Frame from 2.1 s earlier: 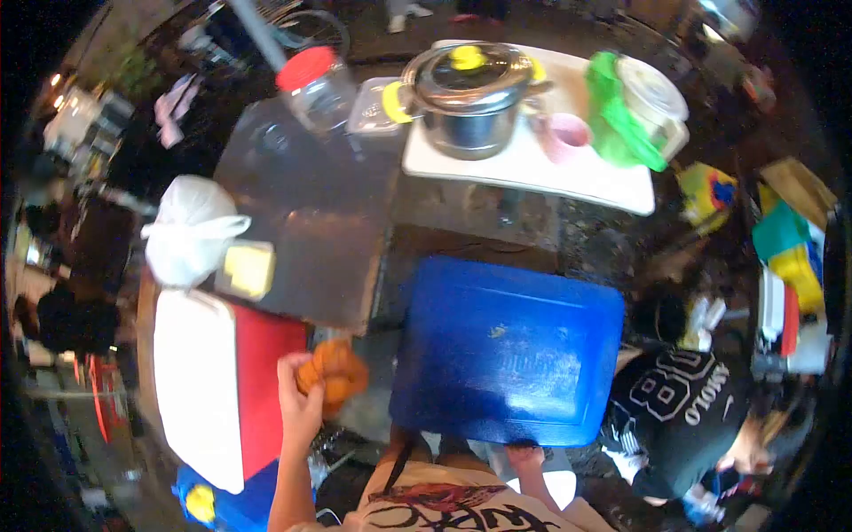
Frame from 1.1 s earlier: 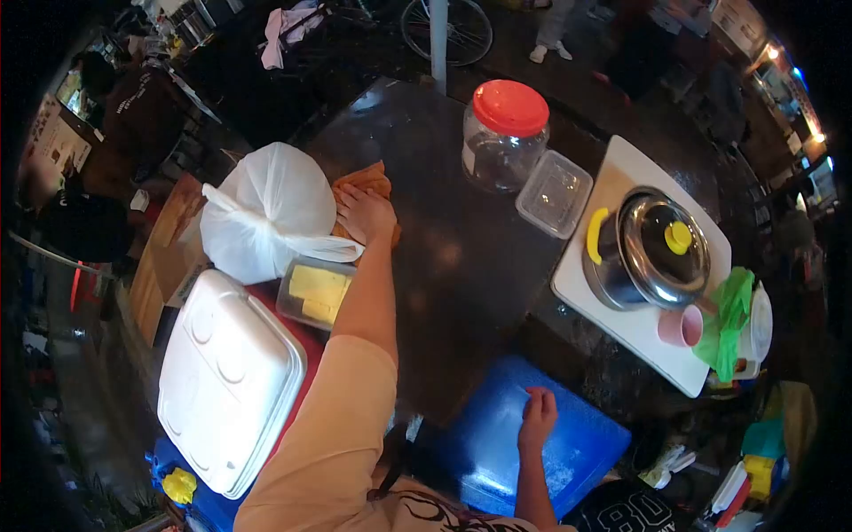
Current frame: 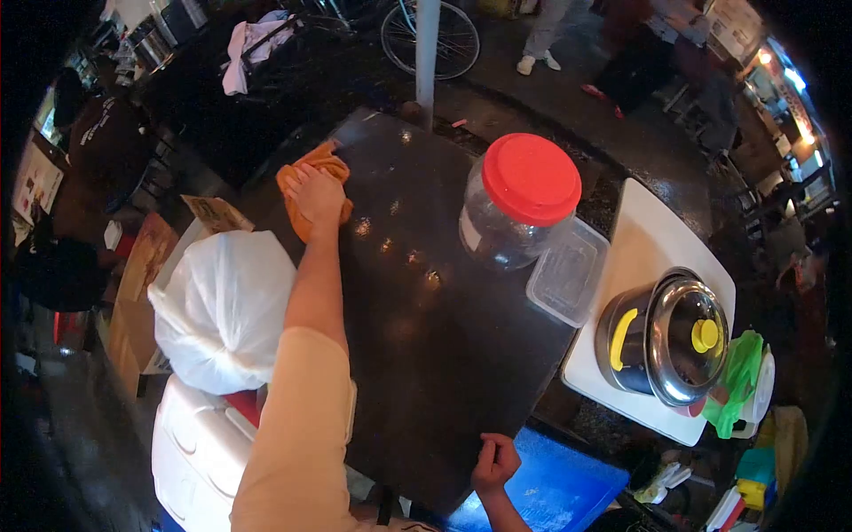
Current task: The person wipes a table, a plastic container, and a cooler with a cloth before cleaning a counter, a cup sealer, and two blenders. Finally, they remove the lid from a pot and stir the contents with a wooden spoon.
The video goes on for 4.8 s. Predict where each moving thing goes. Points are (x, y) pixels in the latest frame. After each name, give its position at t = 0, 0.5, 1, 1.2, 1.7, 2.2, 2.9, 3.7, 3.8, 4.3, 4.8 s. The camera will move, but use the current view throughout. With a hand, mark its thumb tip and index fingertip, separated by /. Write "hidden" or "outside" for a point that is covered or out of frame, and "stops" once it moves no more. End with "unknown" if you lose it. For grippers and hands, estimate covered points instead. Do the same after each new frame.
orange cloth: (314, 189) (426, 184) (409, 288) (417, 310) (421, 310) (397, 264) (494, 217) (599, 280) (529, 348) (407, 394) (544, 270)
clear jar with red lid: (519, 199) (519, 199) (492, 188) (385, 122) (360, 124) stops
clear lidded plastic container: (568, 270) (568, 270) (568, 270) (568, 270) (602, 286) (580, 260) (555, 270) (553, 299) (530, 254) (429, 188) (429, 188)
left hand: (322, 170)/(302, 163) (450, 184)/(458, 169) (437, 290)/(428, 261) (447, 321)/(439, 287) (449, 317)/(442, 286) (418, 240)/(381, 216) (522, 212)/(519, 184) (573, 301)/(581, 281) (560, 340)/(567, 321) (415, 379)/(394, 352) (578, 253)/(580, 230)
right hand: (488, 441)/(484, 440) (488, 434)/(485, 432) (470, 174)/(509, 116) (346, 119)/(389, 60) (535, 222)/(582, 204) (558, 302)/(579, 268) (539, 324)/(544, 285) (568, 339)/(571, 329) (554, 294)/(559, 288) (462, 231)/(489, 213) (540, 517)/(543, 513)

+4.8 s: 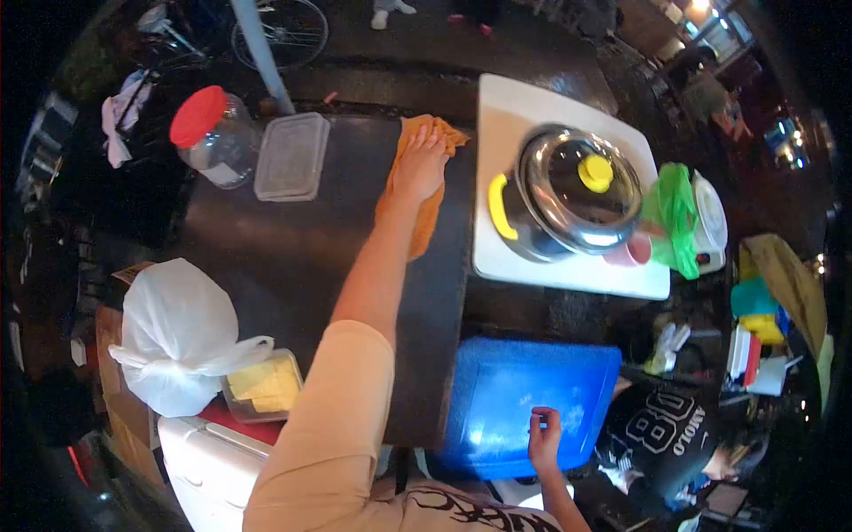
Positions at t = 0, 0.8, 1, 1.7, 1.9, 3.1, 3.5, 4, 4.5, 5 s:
orange cloth: (418, 184) (455, 484) (417, 461) hidden hidden hidden (414, 456) (388, 501) outside outside
blue storage bin: (530, 406) (530, 406) (530, 409) (523, 386) (524, 384) (521, 377) (509, 387) stops
left hand: (443, 155)/(438, 135) (452, 475)/(448, 472) (424, 448)/(420, 441) (419, 410)/(415, 407) (421, 408)/(415, 406) (415, 420)/(415, 418) (422, 449)/(413, 451) (389, 506)/(389, 509) outside outside
right hand: (533, 418)/(535, 413) (580, 425)/(582, 424) (605, 405)/(607, 405) (617, 363)/(603, 362) (617, 362)/(608, 363) (601, 384)/(597, 383) (568, 400)/(572, 393) (394, 490)/(377, 487) outside outside

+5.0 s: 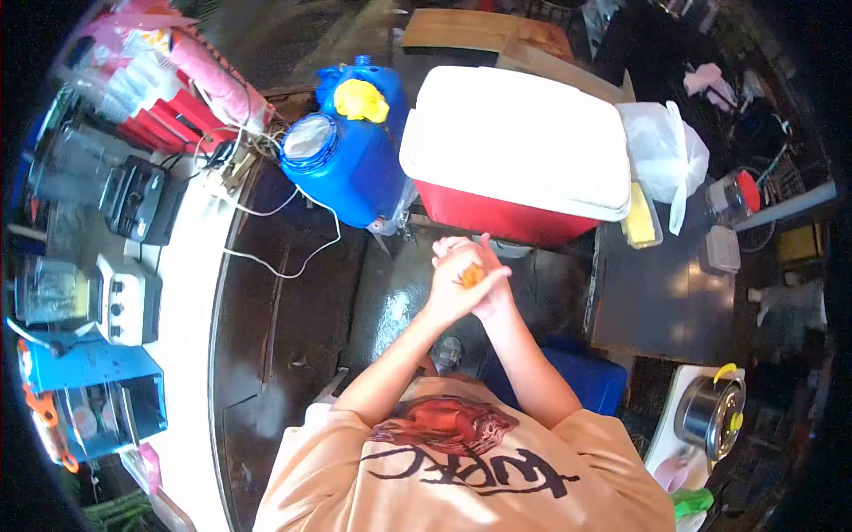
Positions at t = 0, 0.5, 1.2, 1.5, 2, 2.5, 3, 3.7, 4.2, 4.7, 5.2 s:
orange cloth: (471, 275) hidden hidden hidden (399, 220) (455, 233) (498, 261) (561, 178) (483, 87) (457, 122) (452, 94)
left hand: (491, 266)/(474, 268) (439, 202)/(431, 228) (450, 218)/(435, 228) (448, 221)/(436, 227) (404, 186)/(417, 209) (436, 219)/(438, 224) (545, 267)/(546, 251) (493, 270)/(495, 224) (390, 257)/(386, 234) (385, 205)/(388, 194) (382, 219)/(385, 208)
right hand: (495, 232)/(454, 233) (401, 261)/(424, 281) (384, 271)/(375, 259) (380, 272)/(381, 264) (404, 264)/(391, 259) (470, 220)/(474, 212) (533, 233)/(493, 217) (543, 163)/(554, 148) (465, 71)/(471, 65) (434, 152)/(420, 138) (462, 64)/(466, 66)

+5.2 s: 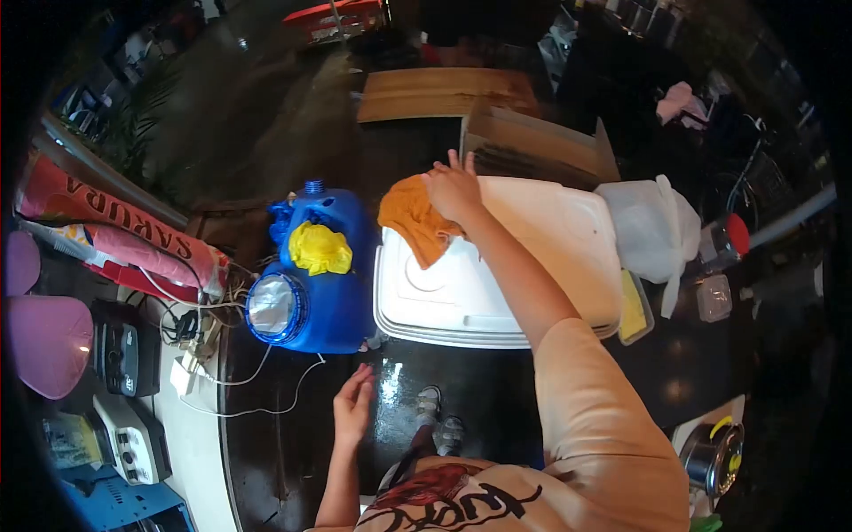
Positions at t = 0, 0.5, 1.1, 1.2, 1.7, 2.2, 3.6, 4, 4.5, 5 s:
orange cloth: (419, 217) (562, 216) (596, 304) (535, 314) (528, 336) (432, 466) (603, 404) (630, 341) (646, 376) (710, 387)
left hand: (367, 384)/(368, 368) (377, 374)/(379, 358) (407, 391)/(412, 380) (403, 397)/(409, 387) (382, 406)/(388, 394) (427, 437)/(449, 397) (495, 467)/(497, 459) (474, 468)/(477, 461) (463, 465)/(465, 457) (446, 462)/(446, 459)
right hand: (427, 179)/(431, 176) (587, 227)/(594, 215) (578, 318)/(595, 298) (527, 336)/(537, 316) (552, 342)/(554, 331) (404, 495)/(396, 469) (594, 393)/(599, 376) (646, 311)/(648, 315) (629, 390)/(640, 381) (701, 385)/(710, 386)

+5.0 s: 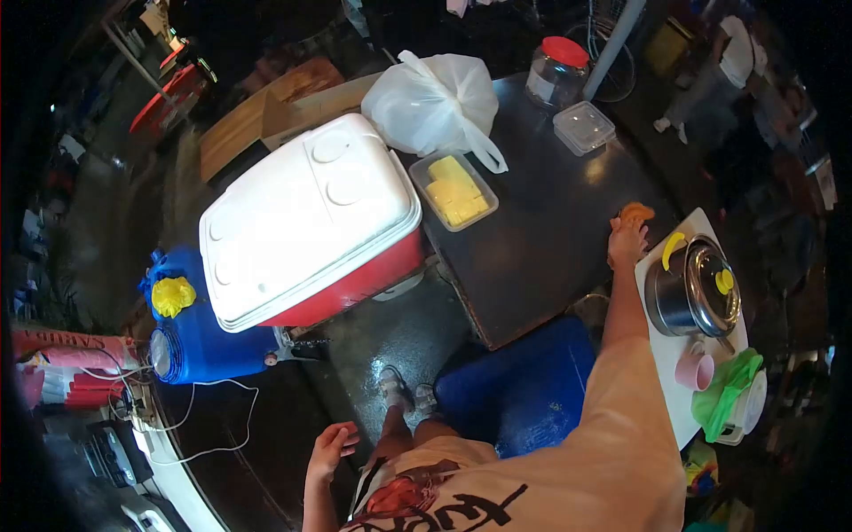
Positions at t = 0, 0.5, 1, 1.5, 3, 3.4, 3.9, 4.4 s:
orange cloth: (634, 217) (401, 375) (234, 486) outside outside outside outside outside
left hand: (345, 427)/(352, 424) (332, 409)/(335, 388) (227, 495)/(223, 476) outside outside outside outside outside
right hand: (619, 221)/(634, 217) (404, 355)/(394, 358) (219, 485)/(211, 471) outside (247, 516)/(249, 514) (251, 511)/(254, 509) (243, 519)/(246, 517) (252, 529)/(255, 527)

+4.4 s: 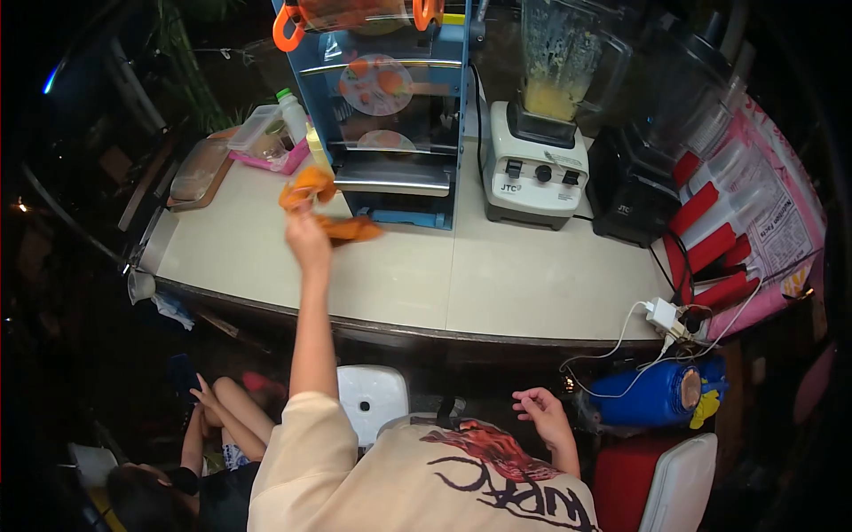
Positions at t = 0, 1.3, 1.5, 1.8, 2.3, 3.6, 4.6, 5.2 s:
orange cloth: (319, 206) (363, 284) (368, 280) (371, 282) (371, 281) (561, 288) (555, 296) (536, 276)
white plastic stool: (366, 406) (378, 400) (373, 399) (368, 408) (456, 416) (547, 413) stops
left hand: (303, 202)/(299, 196) (378, 286)/(370, 251) (376, 286)/(371, 252) (381, 284)/(373, 251) (379, 284)/(373, 251) (583, 296)/(581, 261) (548, 314)/(561, 280) (548, 288)/(556, 260)
right hand: (524, 398)/(520, 396) (403, 432)/(401, 428) (366, 414)/(368, 415) (358, 418)/(361, 417) (442, 433)/(442, 431) (542, 437)/(544, 437) (602, 402)/(602, 403) (608, 399)/(606, 399)

